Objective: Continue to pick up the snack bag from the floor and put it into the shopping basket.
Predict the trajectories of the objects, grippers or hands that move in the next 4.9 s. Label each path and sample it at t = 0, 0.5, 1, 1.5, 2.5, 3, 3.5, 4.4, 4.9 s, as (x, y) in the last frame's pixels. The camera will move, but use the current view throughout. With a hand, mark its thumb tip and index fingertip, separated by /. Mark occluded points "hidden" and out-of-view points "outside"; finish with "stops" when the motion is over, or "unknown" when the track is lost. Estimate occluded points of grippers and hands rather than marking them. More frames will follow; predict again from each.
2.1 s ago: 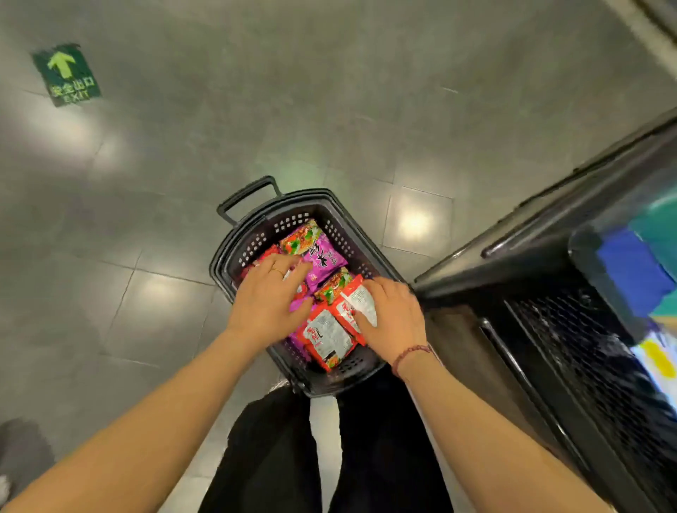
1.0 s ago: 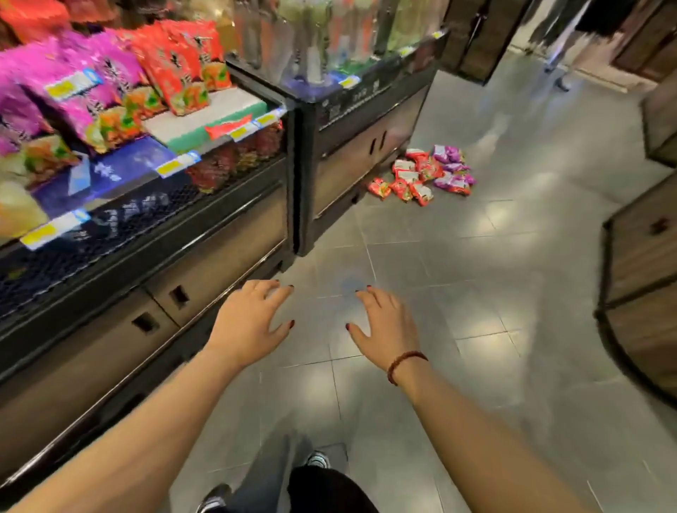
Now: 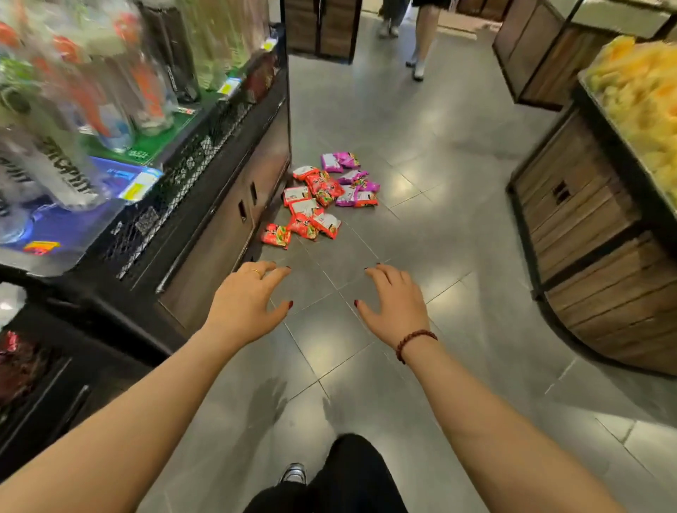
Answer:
red snack bag with black lettering: (303, 226) (303, 226) (303, 226) (303, 226) (303, 226) (302, 222) (305, 181) (333, 89) (376, 155)
red snack bag with white label: (326, 223) (326, 223) (326, 223) (326, 223) (322, 223) (326, 216) (329, 167) (319, 77) (333, 136)
left hand: (287, 309)/(284, 275) (322, 186)/(316, 167) (312, 144)/(308, 134) (306, 124)/(299, 124) (309, 225)/(296, 224) (306, 224)/(297, 216) (309, 180)/(298, 174) (344, 80)/(318, 85) (387, 134)/(361, 165)
right hand: (358, 299)/(366, 269) (370, 181)/(375, 165) (356, 142)/(359, 131) (346, 128)/(345, 122) (327, 226)/(318, 215) (324, 220)/(323, 211) (331, 167)/(326, 160) (324, 81)/(307, 69) (342, 136)/(317, 136)

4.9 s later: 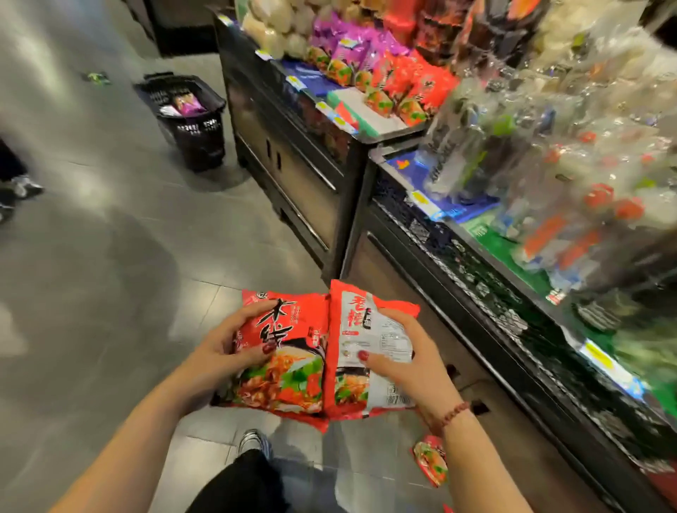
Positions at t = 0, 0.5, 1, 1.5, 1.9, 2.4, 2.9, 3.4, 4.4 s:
red snack bag with black lettering: (278, 354) (137, 247) (158, 144) (128, 94) (96, 54) (114, 32) (129, 37) (161, 77) (174, 109)
red snack bag with white label: (369, 351) (216, 235) (210, 127) (169, 76) (131, 38) (143, 18) (150, 17) (175, 67) (187, 96)
left hand: (274, 360)/(276, 304) (137, 249)/(149, 223) (164, 148)/(151, 123) (132, 100)/(120, 79) (102, 60)/(93, 45) (119, 36)/(109, 27) (132, 43)/(126, 37) (168, 85)/(159, 79) (181, 116)/(173, 112)
right hand: (362, 366)/(377, 322) (219, 253)/(233, 222) (211, 146)/(216, 127) (171, 95)/(176, 82) (138, 59)/(144, 49) (148, 36)/(152, 30) (156, 39)/(160, 31) (181, 85)/(182, 81) (193, 116)/(192, 108)

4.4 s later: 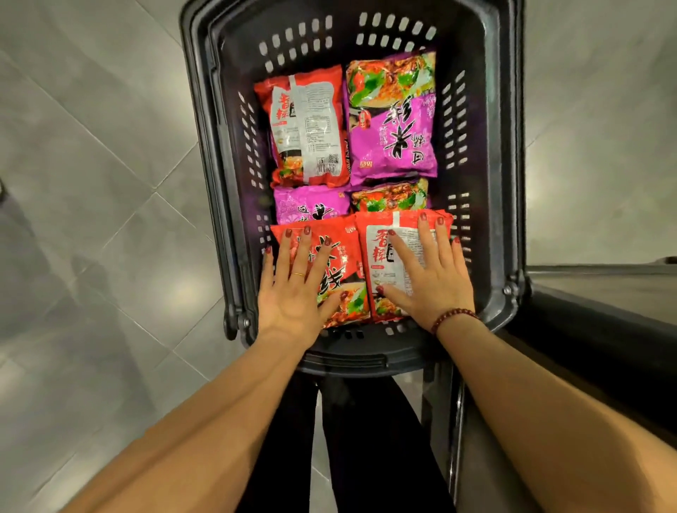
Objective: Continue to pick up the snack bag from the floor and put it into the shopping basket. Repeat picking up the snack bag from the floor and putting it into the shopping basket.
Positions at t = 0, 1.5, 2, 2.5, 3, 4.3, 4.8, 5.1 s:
red snack bag with white label: (402, 262) (408, 276) stops

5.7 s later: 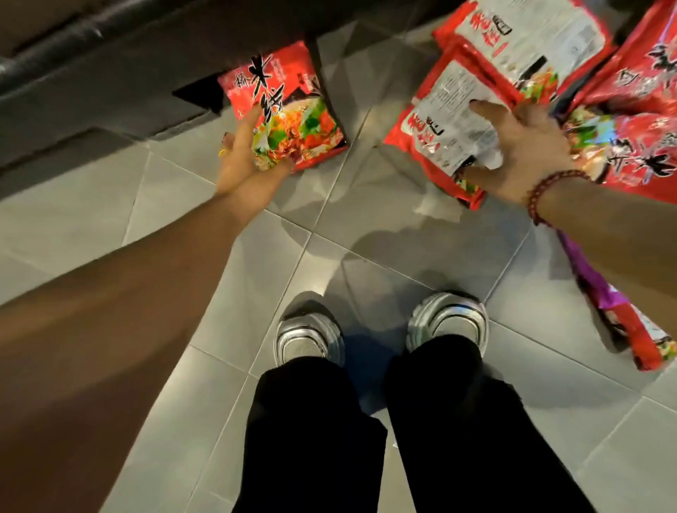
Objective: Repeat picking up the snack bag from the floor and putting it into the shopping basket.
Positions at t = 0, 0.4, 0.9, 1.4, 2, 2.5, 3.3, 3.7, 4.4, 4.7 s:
red snack bag with black lettering: (284, 108) (298, 131) (299, 122) (299, 207) hidden hidden hidden hidden hidden hidden
red snack bag with white label: (453, 122) (436, 151) (428, 152) (435, 196) hidden hidden hidden hidden hidden hidden
left hand: (290, 158)/(255, 105) (300, 197)/(298, 170) (314, 138)/(262, 85) (295, 230)/(250, 151) unknown
right hand: (462, 176)/(479, 108) (423, 187)/(465, 122) (415, 178)/(449, 110) (419, 221)/(470, 129) unknown

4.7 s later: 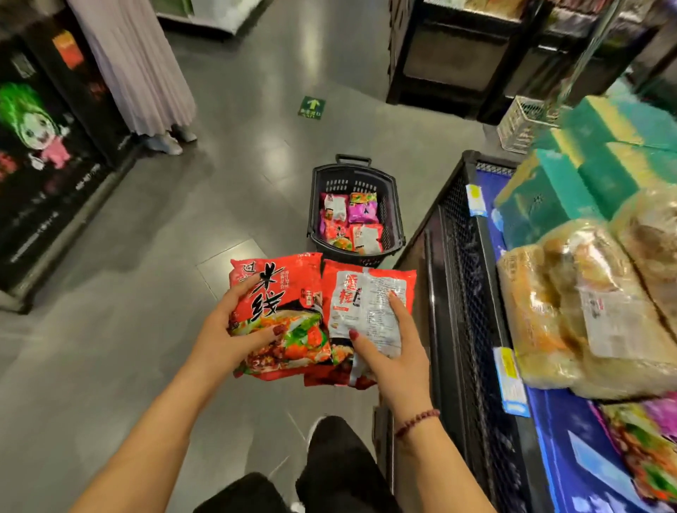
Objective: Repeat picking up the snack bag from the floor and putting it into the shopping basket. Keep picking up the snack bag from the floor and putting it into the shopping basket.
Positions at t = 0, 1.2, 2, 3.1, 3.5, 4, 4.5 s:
red snack bag with black lettering: (279, 314) (323, 142) (336, 187) (337, 197) (341, 202) stops
red snack bag with white label: (365, 320) (367, 172) (368, 202) (364, 208) stops
left hand: (283, 331)/(260, 274) (325, 127)/(319, 109) (339, 180)/(335, 167) (344, 193)/(346, 187) (352, 148)/(358, 145) (373, 154)/(385, 160) (322, 274)/(349, 283)
right hand: (353, 336)/(388, 294) (362, 140)/(377, 129) (362, 182)/(373, 174) (360, 193)/(368, 186) (371, 164)/(385, 162) (374, 179)/(393, 190) (297, 323)/(316, 356)

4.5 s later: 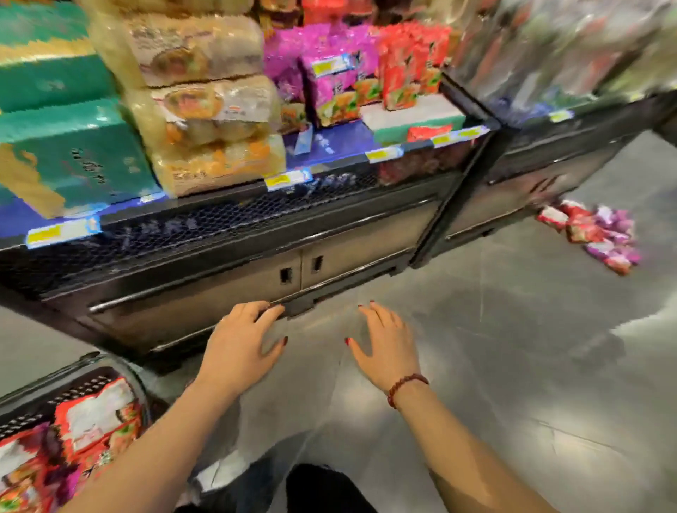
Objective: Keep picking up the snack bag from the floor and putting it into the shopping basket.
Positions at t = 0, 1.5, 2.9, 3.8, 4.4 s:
left hand: (281, 348)/(278, 314) (561, 185)/(568, 176) outside outside/(672, 162) (599, 229)/(590, 225)
right hand: (348, 335)/(360, 305) (614, 209)/(635, 207) outside outside (615, 243)/(620, 245)

